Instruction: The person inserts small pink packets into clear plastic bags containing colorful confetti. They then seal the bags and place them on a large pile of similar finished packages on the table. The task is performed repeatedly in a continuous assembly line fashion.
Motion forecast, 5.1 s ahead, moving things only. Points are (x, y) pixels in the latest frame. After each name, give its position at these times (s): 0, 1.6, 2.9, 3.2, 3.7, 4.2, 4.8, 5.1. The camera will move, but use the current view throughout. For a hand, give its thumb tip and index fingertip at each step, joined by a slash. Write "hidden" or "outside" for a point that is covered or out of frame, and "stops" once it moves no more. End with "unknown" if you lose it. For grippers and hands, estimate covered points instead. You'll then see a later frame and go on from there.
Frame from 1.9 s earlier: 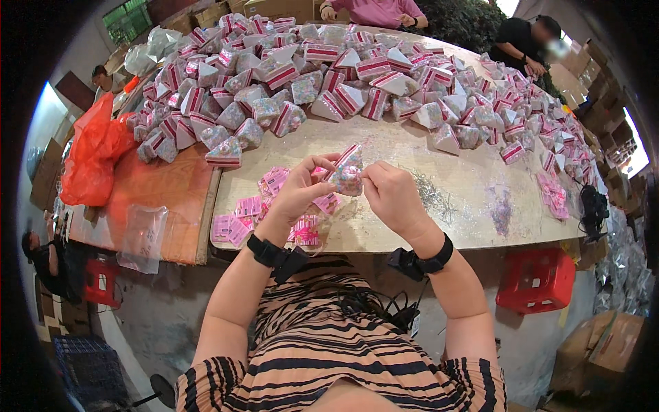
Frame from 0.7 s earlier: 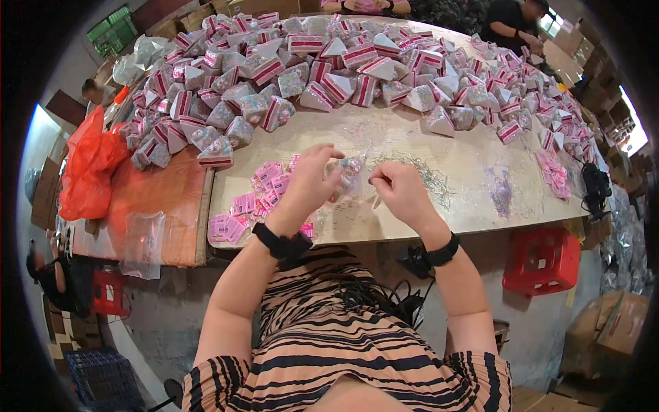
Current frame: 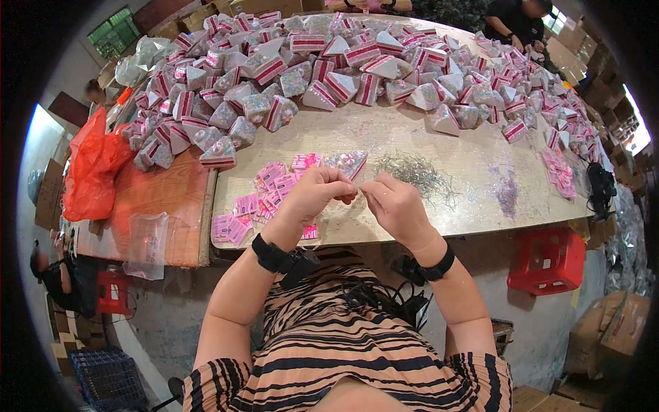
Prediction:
glittery cake-slice package with pink stripes: (348, 164) (346, 173) (347, 174) (348, 175) (351, 175) (349, 172) (349, 175) (338, 175)
left hand: (353, 187)/(354, 192) (342, 188)/(346, 155) (342, 187)/(347, 157) (343, 188)/(347, 159) (342, 189)/(351, 159) (342, 186)/(347, 155) (345, 188)/(350, 159) (337, 192)/(340, 150)
right hand: (369, 192)/(367, 190) (364, 175)/(366, 173) unknown

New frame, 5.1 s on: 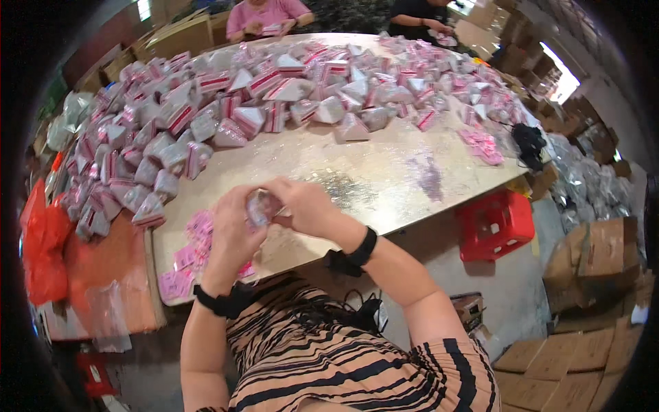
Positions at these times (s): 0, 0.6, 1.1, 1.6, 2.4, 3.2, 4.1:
glittery cake-slice package with pink stripes: (262, 208) (300, 181) (474, 70) hidden hidden hidden hidden
small pink tag: (296, 210) (315, 199) hidden hidden hidden hidden hidden
small pink tag: hidden (278, 197) (274, 199) (278, 196) (260, 209) (292, 224) (300, 233)
thin silver string: hidden hidden hidden hidden hidden (341, 222) (303, 215)
left hand: (265, 225)/(258, 184) (279, 220)/(268, 187) (270, 219)/(268, 196) (269, 204)/(273, 190) (266, 225)/(254, 201) (287, 235)/(288, 210) (290, 238)/(292, 208)
right hand: (275, 219)/(265, 188) (314, 179)/(304, 176) (492, 108)/(469, 105) (382, 188)/(380, 184) (345, 256)/(344, 228) (346, 222)/(347, 220) (319, 224)/(313, 218)

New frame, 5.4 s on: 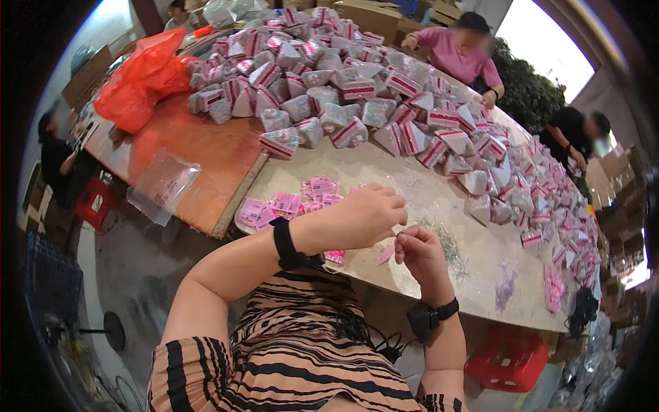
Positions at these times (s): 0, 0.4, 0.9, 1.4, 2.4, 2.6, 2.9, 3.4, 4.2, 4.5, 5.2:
glittery cake-slice package with pink stripes: (279, 143) (279, 143) (279, 143) (279, 143) (279, 143) (278, 140) (289, 141) (333, 146) (366, 171) (367, 171) (364, 164)
small pink tag: (386, 254) (385, 260) (390, 265) (389, 267) (409, 224) (417, 225) (413, 229) (391, 224) hidden hidden hidden
thin silver string: (404, 230) (391, 237) (392, 242) (394, 244) hidden hidden hidden hidden hidden hidden hidden
left hand: (385, 237)/(400, 224) (383, 244)/(389, 232) (385, 247)/(389, 238) (386, 244)/(389, 237) (371, 208)/(360, 197) (298, 149)/(284, 130) (293, 151)/(279, 128) (312, 123)/(334, 130) (375, 165)/(355, 146) (378, 169)/(356, 145) (382, 175)/(354, 147)
right hand: (402, 236)/(400, 238) (394, 243)/(394, 246) (395, 245)/(396, 248) (393, 247)/(392, 250) (404, 236)/(405, 232) (412, 235)/(412, 234) (408, 232)/(408, 234) (392, 227)/(394, 225) (390, 191)/(392, 190) stops

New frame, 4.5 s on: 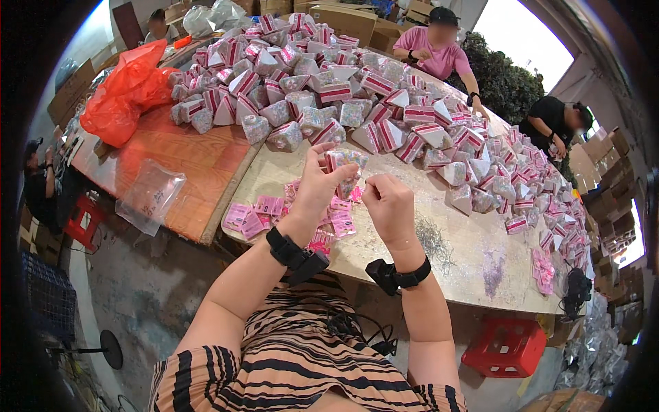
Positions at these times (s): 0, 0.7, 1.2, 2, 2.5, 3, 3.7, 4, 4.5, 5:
left hand: (355, 166)/(334, 145) (360, 172)/(332, 147) stops

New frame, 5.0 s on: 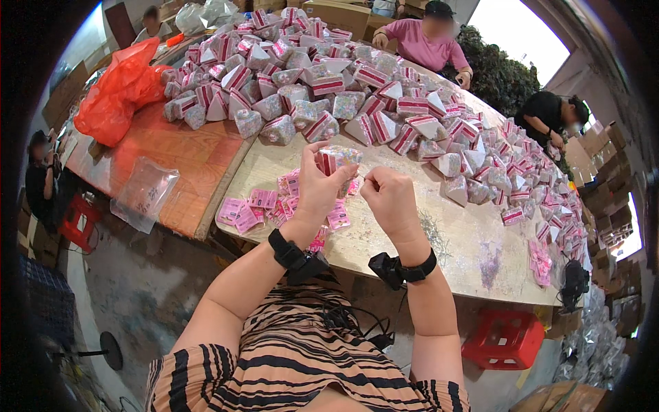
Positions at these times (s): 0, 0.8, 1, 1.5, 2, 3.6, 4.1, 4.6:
left hand: (355, 166)/(329, 145) (349, 166)/(329, 152) (350, 168)/(328, 151) (353, 171)/(325, 149) (356, 172)/(328, 145) (346, 170)/(323, 149) (349, 171)/(323, 146) (340, 169)/(315, 147)
right hand: (365, 183)/(371, 186) (363, 182)/(369, 185) (362, 183)/(368, 186) (360, 185)/(367, 187) (365, 184)/(367, 186) (358, 185)/(362, 189) (355, 188)/(362, 189) (352, 186)/(357, 185)

